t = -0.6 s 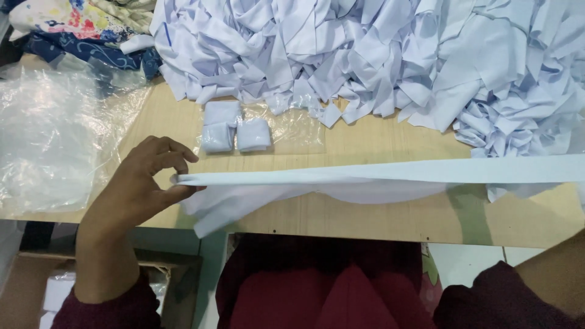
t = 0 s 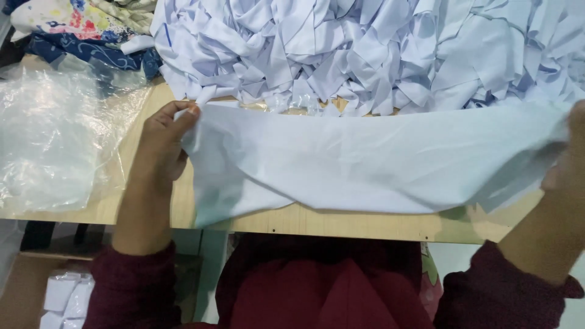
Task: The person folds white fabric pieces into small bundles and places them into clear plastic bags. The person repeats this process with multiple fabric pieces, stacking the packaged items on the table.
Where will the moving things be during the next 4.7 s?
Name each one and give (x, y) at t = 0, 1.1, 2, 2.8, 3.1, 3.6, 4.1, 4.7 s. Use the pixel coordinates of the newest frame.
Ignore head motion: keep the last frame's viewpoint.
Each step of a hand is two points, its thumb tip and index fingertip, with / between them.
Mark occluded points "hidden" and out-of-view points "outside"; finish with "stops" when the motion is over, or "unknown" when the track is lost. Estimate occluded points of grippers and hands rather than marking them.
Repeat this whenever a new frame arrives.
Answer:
white fabric piece: (370, 160) (352, 158) (445, 203) (450, 174) (453, 171) (397, 166) (395, 174) (384, 168)
left hand: (200, 110)/(201, 108) (318, 169)/(329, 145) (327, 174)/(330, 166) (383, 226)/(387, 211) (387, 206)/(385, 202) (304, 126)/(303, 128) (308, 179)/(309, 166) (311, 216)/(309, 206)
right hand: (524, 115)/(518, 122) (333, 172)/(336, 167) (556, 207)/(559, 194) (518, 152)/(547, 136) (527, 145)/(563, 125) (497, 122)/(520, 94) (338, 131)/(331, 125) (319, 132)/(316, 118)

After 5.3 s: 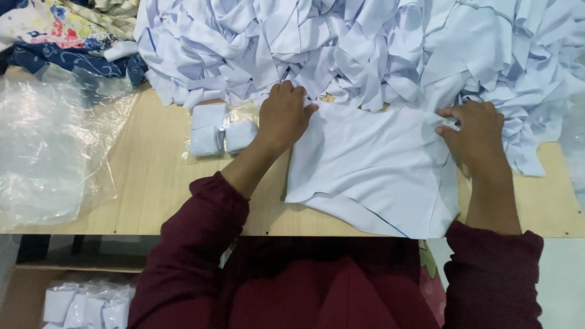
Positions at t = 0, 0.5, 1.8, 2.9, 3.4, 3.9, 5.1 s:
white fabric piece: (375, 166) (376, 140) (366, 167) (366, 165) (367, 170) (368, 145) (365, 157)
left hand: (310, 109)/(302, 101) (294, 84)/(293, 84) (278, 121)/(270, 108) (290, 203)/(285, 201) (297, 222)/(292, 214) (299, 161)/(291, 148) (295, 171)/(285, 159)
right hand: (438, 128)/(440, 115) (475, 102)/(483, 96) (458, 108)/(465, 92) (434, 222)/(432, 212) (438, 221)/(436, 213) (432, 140)/(428, 131) (439, 169)/(443, 154)

